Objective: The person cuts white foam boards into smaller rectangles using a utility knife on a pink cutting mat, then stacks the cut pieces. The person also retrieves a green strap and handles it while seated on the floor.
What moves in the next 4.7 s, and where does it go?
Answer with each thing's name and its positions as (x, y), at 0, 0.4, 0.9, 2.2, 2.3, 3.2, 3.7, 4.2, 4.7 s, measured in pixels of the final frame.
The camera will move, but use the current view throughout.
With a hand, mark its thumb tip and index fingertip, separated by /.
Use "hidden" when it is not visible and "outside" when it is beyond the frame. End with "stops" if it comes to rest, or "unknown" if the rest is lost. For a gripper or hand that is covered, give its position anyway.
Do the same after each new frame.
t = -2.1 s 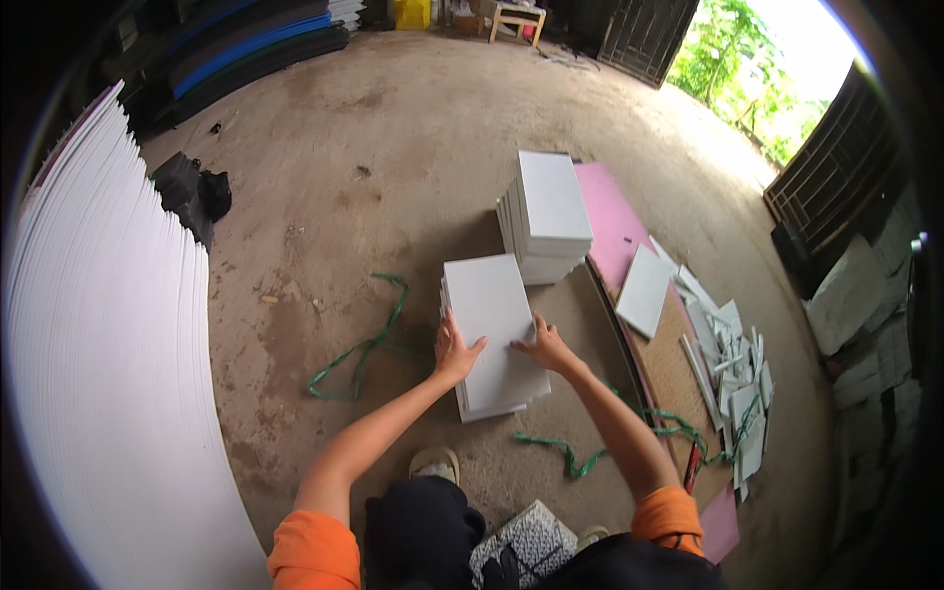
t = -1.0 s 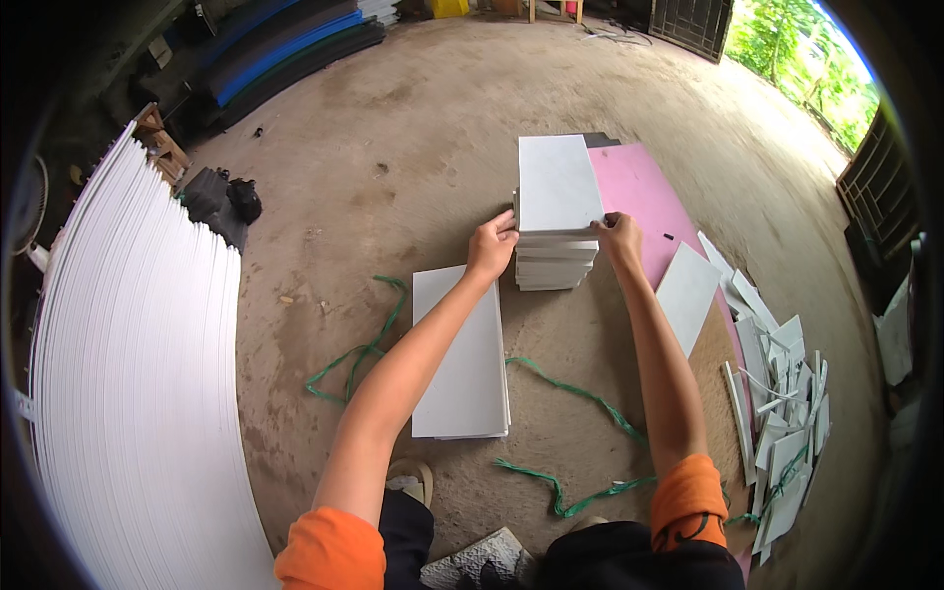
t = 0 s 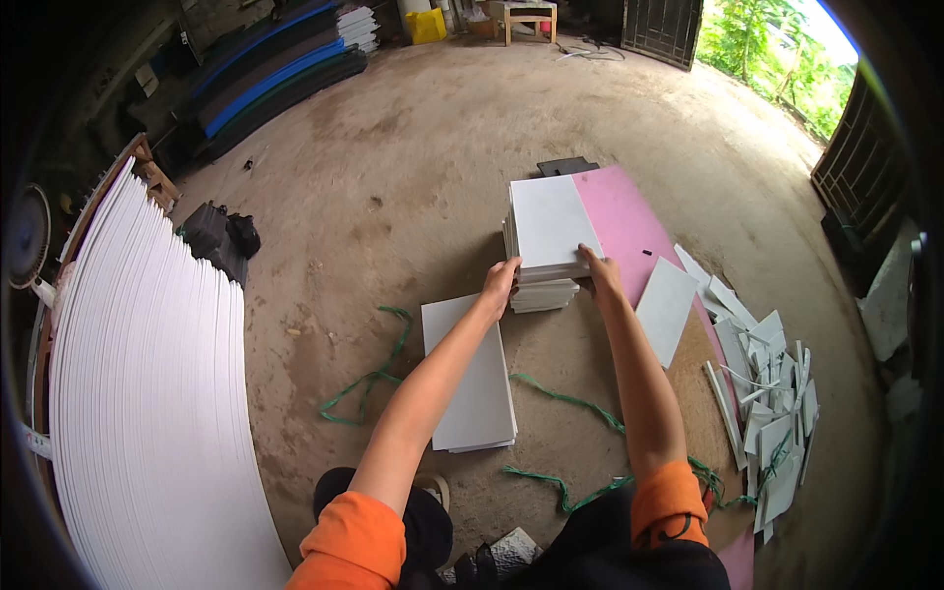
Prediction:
bunch of white foam rectangles: (553, 224) (484, 296) (464, 361) (464, 375) (464, 375) (464, 375) (464, 375) hidden hidden
bunch of white foam rectangles: hidden (553, 228) (553, 228) (543, 233) (541, 231) (540, 231) (496, 235) (449, 346) (461, 358)
left hand: (519, 256)/(523, 264) (467, 305)/(462, 290) (458, 376)/(433, 348) (520, 274)/(514, 238) (523, 270)/(509, 235) (533, 259)/(507, 252) (483, 237)/(470, 247) (435, 358)/(415, 341) (449, 358)/(421, 338)
right hand: (579, 244)/(581, 255) (530, 331)/(547, 316) (491, 360)/(523, 335) (569, 278)/(581, 272) (568, 275)/(579, 269) (570, 262)/(581, 267) (551, 287)/(566, 272) (474, 345)/(495, 330) (485, 355)/(507, 335)

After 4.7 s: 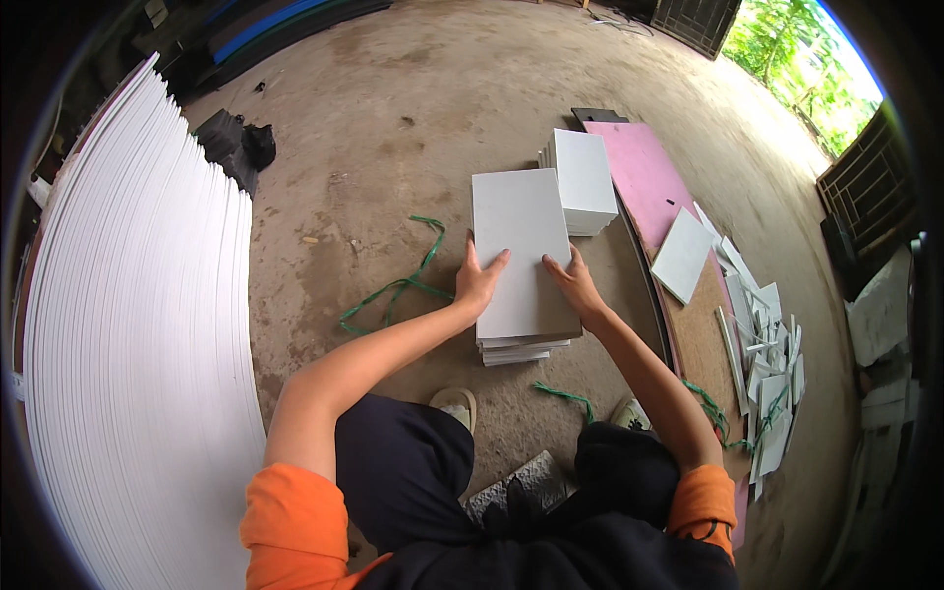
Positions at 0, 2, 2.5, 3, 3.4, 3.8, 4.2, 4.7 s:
bunch of white foam rectangles: (584, 173) (572, 175) (601, 165) (608, 155) (523, 232) stops
left hand: (512, 252)/(474, 238) (546, 215)/(540, 215) (581, 189)/(566, 206) (567, 172)/(545, 179) (506, 233)/(483, 227) (521, 244)/(491, 205) (565, 204)/(543, 170) (592, 204)/(578, 192)
right hand: (543, 255)/(558, 244) (599, 214)/(604, 214) (630, 203)/(633, 198) (629, 169)/(639, 161) (549, 233)/(572, 216) (552, 231)/(558, 224) (586, 212)/(581, 213) (613, 215)/(609, 218)

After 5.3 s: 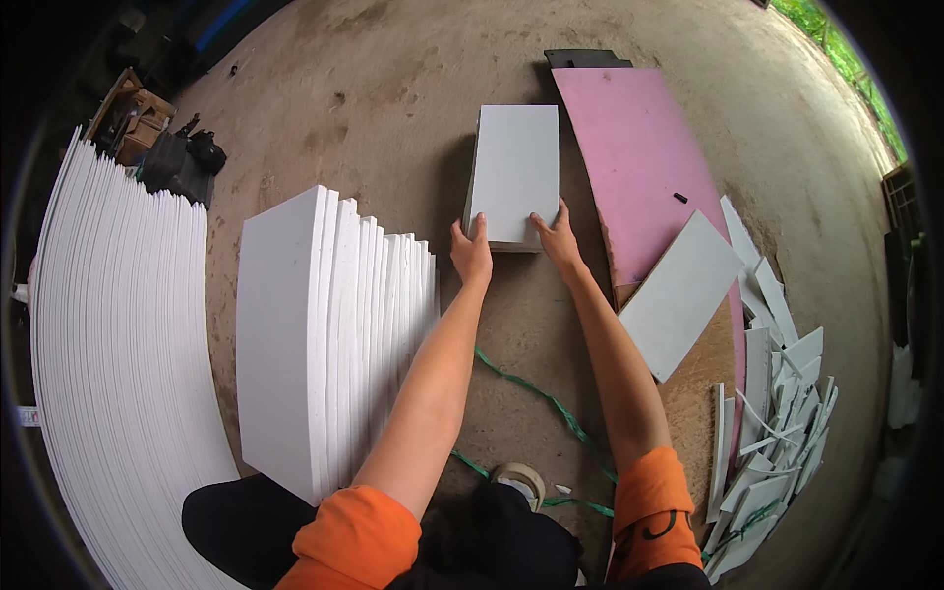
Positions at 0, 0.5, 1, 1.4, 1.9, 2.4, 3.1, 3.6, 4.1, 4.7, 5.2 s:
bunch of white foam rectangles: (515, 174) (546, 225) (549, 221) (541, 231) (549, 215) (678, 195) (150, 328) (270, 339) (248, 341) stops
bunch of white foam rectangles: hidden hidden hidden hidden (441, 296) (441, 296) (441, 296) (441, 296) (441, 296) (536, 229) (544, 213)
left hand: (482, 215)/(459, 219) (515, 277)/(492, 272) (504, 265)/(498, 254) (488, 277)/(494, 268) (497, 247)/(509, 252) (464, 352)/(523, 251) (181, 347)/(176, 263) (271, 343)/(276, 278) (453, 415)/(416, 235) (515, 296)/(487, 274) (495, 268)/(492, 252)
right hand: (531, 212)/(559, 196) (567, 274)/(594, 256) (578, 251)/(601, 244) (565, 267)/(589, 266) (599, 235)/(591, 243) (744, 306)/(712, 282) (231, 371)/(271, 270) (301, 340)/(401, 306) (701, 285)/(673, 256) (572, 298)/(584, 284) (577, 264)/(595, 248)

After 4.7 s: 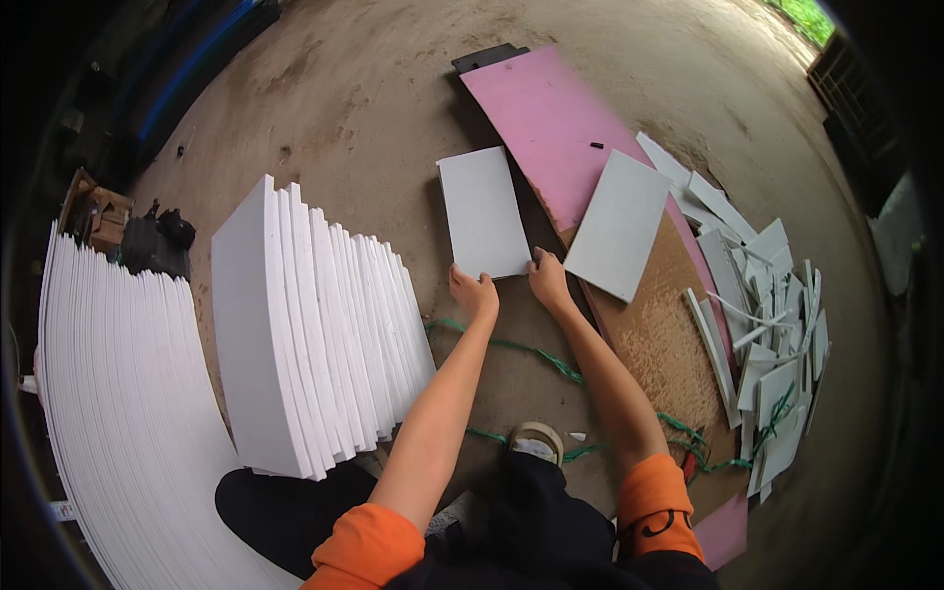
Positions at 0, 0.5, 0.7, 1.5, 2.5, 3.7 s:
bunch of white foam rectangles: (484, 214) (486, 196) (488, 205) (528, 129) (305, 273) (330, 316)
left hand: (481, 273)/(451, 262) (454, 250)/(448, 238) (459, 257)/(455, 247) (512, 233)/(479, 219) (257, 319)/(255, 291) (226, 322)/(265, 288)
right hand: (529, 259)/(537, 245) (525, 228)/(536, 211) (524, 236)/(537, 222) (579, 194)/(599, 190) (256, 268)/(276, 186) (301, 289)/(337, 254)

